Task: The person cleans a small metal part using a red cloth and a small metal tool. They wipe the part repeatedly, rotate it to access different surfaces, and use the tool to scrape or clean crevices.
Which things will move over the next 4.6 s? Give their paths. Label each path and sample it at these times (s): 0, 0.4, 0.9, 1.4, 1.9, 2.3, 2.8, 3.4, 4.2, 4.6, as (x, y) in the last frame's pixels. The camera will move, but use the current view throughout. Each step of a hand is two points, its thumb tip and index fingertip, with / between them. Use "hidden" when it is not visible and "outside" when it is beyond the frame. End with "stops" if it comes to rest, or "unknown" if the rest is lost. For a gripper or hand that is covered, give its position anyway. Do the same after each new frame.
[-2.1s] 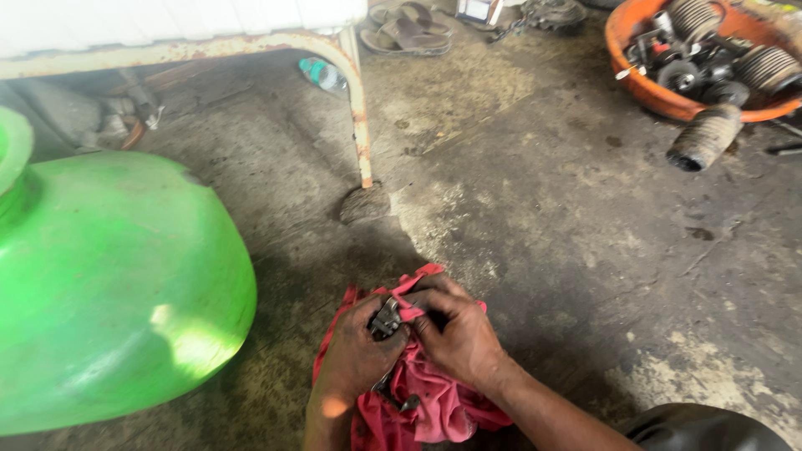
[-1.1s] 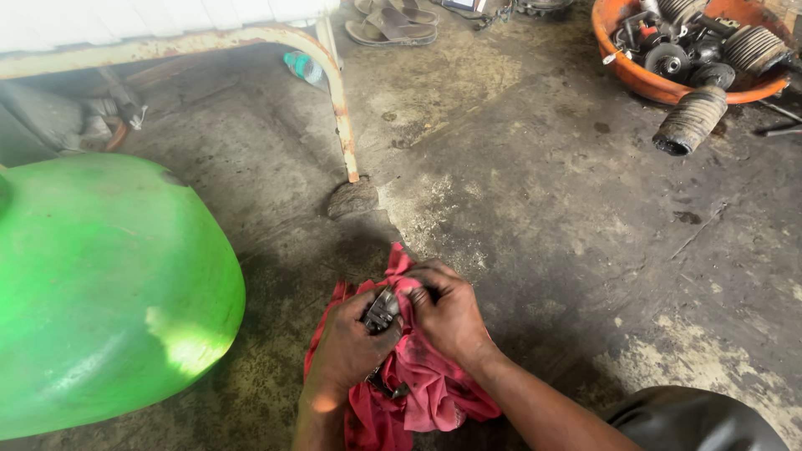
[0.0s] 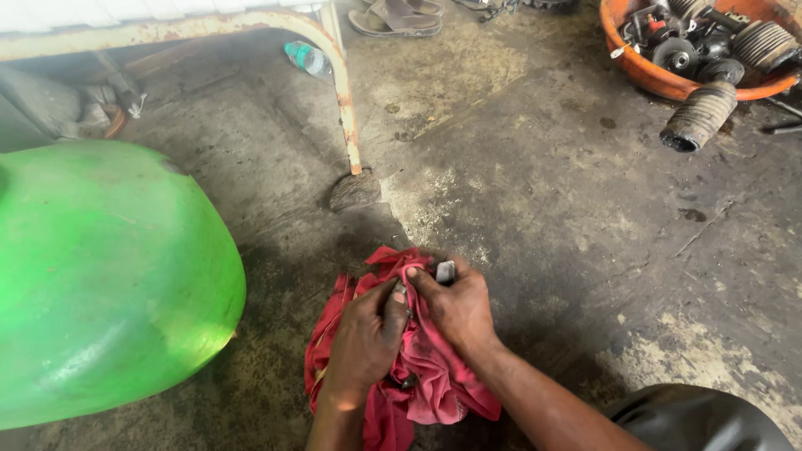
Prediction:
round silver metal cover with levers: (397, 301) (383, 304) (388, 324) (359, 301) (374, 313) (355, 291) (356, 286) (331, 266) (346, 292) (366, 301)
red cloth: (409, 363) (409, 366) (411, 362) (417, 365) (428, 357) (429, 354) (416, 367) (409, 382) (414, 390) (414, 390)
small flat metal scraper: (445, 272) (431, 318) (431, 294) (408, 303) (454, 266) (473, 256) (456, 265) (421, 363) (473, 281) (441, 291)
left hand: (397, 293)/(400, 278) (377, 288)/(387, 285) (379, 293)/(391, 289) (381, 292)/(370, 300) (361, 286)/(360, 293) (301, 283)/(322, 287) (275, 280)/(319, 275) (257, 272)/(298, 237) (298, 270)/(326, 257) (333, 269)/(347, 274)
right hand: (413, 279)/(414, 279) (404, 320)/(393, 311) (405, 286)/(400, 283) (389, 296)/(377, 277) (432, 270)/(419, 248) (454, 253)/(456, 250) (421, 271)/(419, 275) (404, 388)/(389, 343) (443, 316)/(466, 271) (439, 311)/(449, 287)

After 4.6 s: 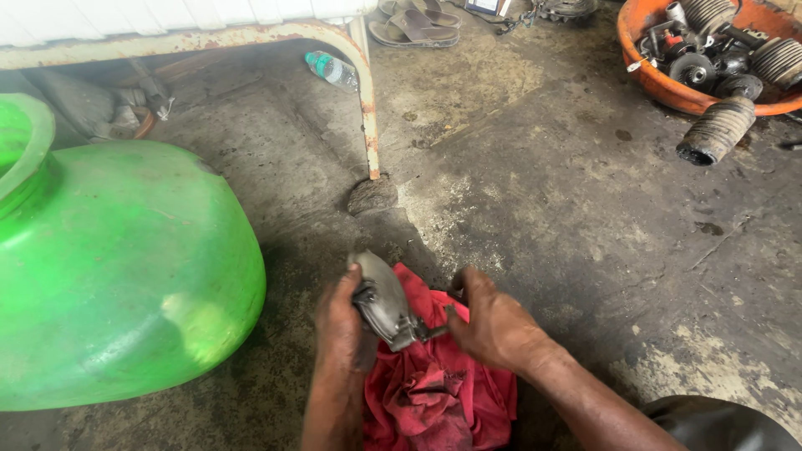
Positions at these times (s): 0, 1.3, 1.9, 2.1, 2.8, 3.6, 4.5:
round silver metal cover with levers: (382, 301) (404, 311) (414, 313) (414, 313) (418, 311) stops
small flat metal scraper: (456, 293) (409, 293) (408, 301) (406, 301) (470, 261) (436, 277) (432, 296)
left hand: (351, 268)/(363, 273) (385, 276)/(403, 273) (382, 278)/(412, 277) (388, 281)/(411, 282) (396, 284)/(413, 288) (395, 285)/(412, 282) (396, 286)/(415, 276)
right hand: (454, 313)/(464, 290) (415, 296)/(417, 292) (419, 301)/(407, 294) (425, 300)/(410, 290) (444, 305)/(429, 290) (448, 285)/(443, 275) (453, 292)/(441, 284)

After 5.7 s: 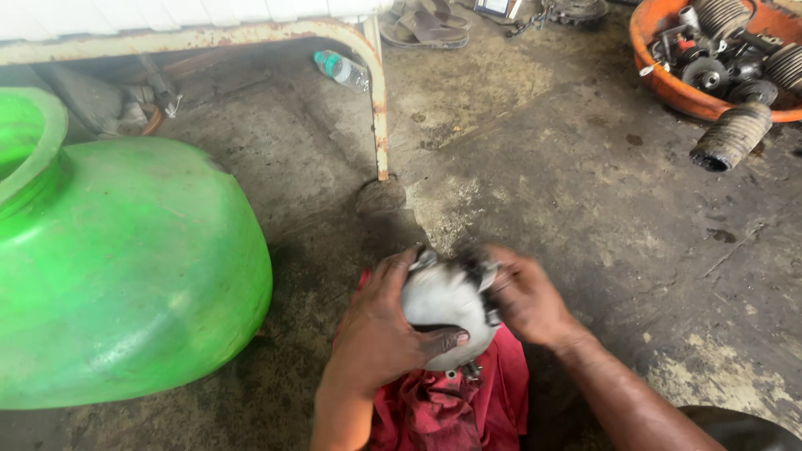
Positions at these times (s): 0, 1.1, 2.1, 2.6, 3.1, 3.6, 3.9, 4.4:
round silver metal cover with levers: (444, 313) (384, 309) (399, 323) stops
small flat metal scraper: (487, 273) (470, 295) (443, 317) (481, 301) (482, 308) (481, 313) (456, 334) (472, 297)
left hand: (464, 346)/(413, 254) (356, 279)/(351, 283) (368, 297)/(360, 293) (361, 299)/(355, 295) stops
right hand: (480, 272)/(468, 272) (468, 303)/(465, 289) (449, 321)/(449, 318) (449, 319)/(444, 307) (450, 326)/(442, 312) (449, 327)/(450, 323) (457, 344)/(456, 339) (464, 337)/(434, 320)

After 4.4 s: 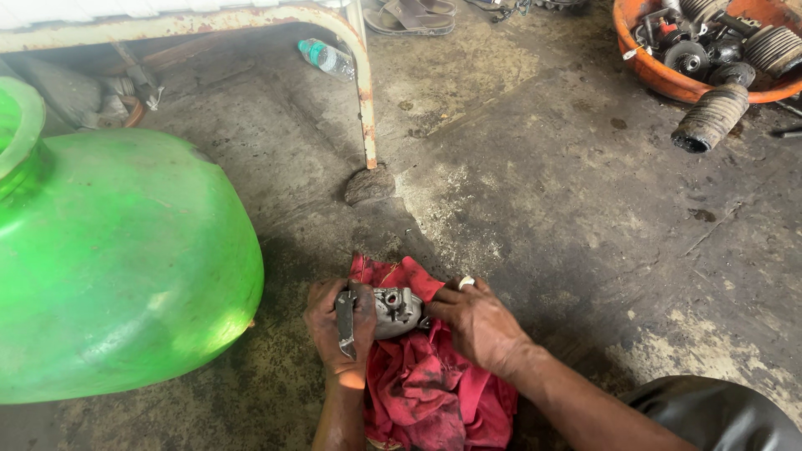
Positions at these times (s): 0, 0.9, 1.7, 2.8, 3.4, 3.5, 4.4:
small flat metal scraper: (465, 283) (480, 281) (470, 274) (435, 301) (434, 304) (437, 316) (429, 308)
right hand: (458, 322)/(428, 306) (457, 316)/(437, 298) (445, 309)/(432, 296) (445, 307)/(441, 302) (439, 313)/(447, 320) (438, 317)/(445, 324) (437, 318)/(438, 314)

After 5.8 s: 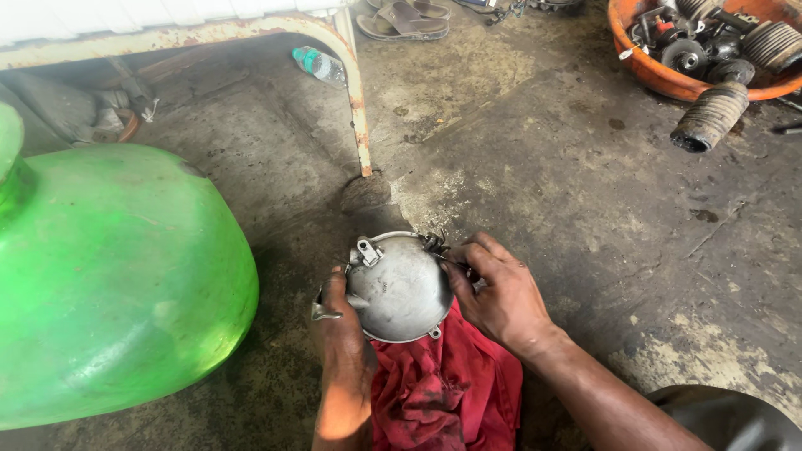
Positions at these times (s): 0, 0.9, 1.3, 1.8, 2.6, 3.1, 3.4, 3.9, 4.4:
round silver metal cover with levers: (401, 287) (405, 289) (402, 296) (398, 291) (394, 292) (407, 274) (475, 285) (421, 301) (420, 305)
small flat metal scraper: (454, 262) (463, 245) (457, 257) (446, 253) (441, 255) (488, 229) (537, 199) (457, 254) (456, 249)
left hand: (335, 271)/(356, 286) (338, 275)/(360, 294) (342, 276)/(361, 290) (341, 270)/(360, 286) (335, 273)/(354, 293) (342, 276)/(371, 279) (407, 320)/(415, 300) (428, 319)/(408, 300) (426, 318)/(418, 277)
right hand: (453, 264)/(451, 257) (461, 249)/(461, 239) (462, 257)/(457, 245) (463, 256)/(453, 244) (460, 257)/(448, 243) (497, 233)/(481, 239) (545, 206)/(528, 223) (455, 258)/(453, 253) (447, 263)/(440, 253)

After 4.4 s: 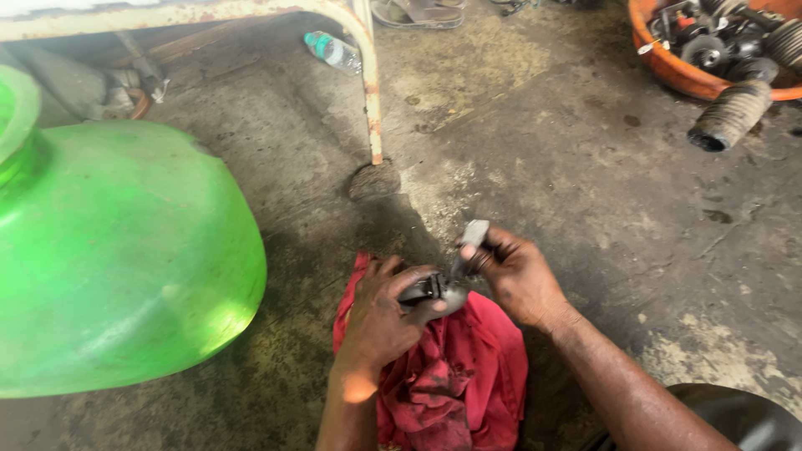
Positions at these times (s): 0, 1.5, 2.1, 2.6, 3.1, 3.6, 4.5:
small flat metal scraper: (471, 241) (455, 245) (450, 247) (450, 251) (451, 251) (449, 250) (459, 244)
right hand: (461, 255)/(455, 245) (450, 261)/(453, 260) (445, 263)/(447, 260) (445, 267)/(444, 260) (446, 269)/(447, 264) (442, 270)/(445, 267) (451, 261)/(464, 257)

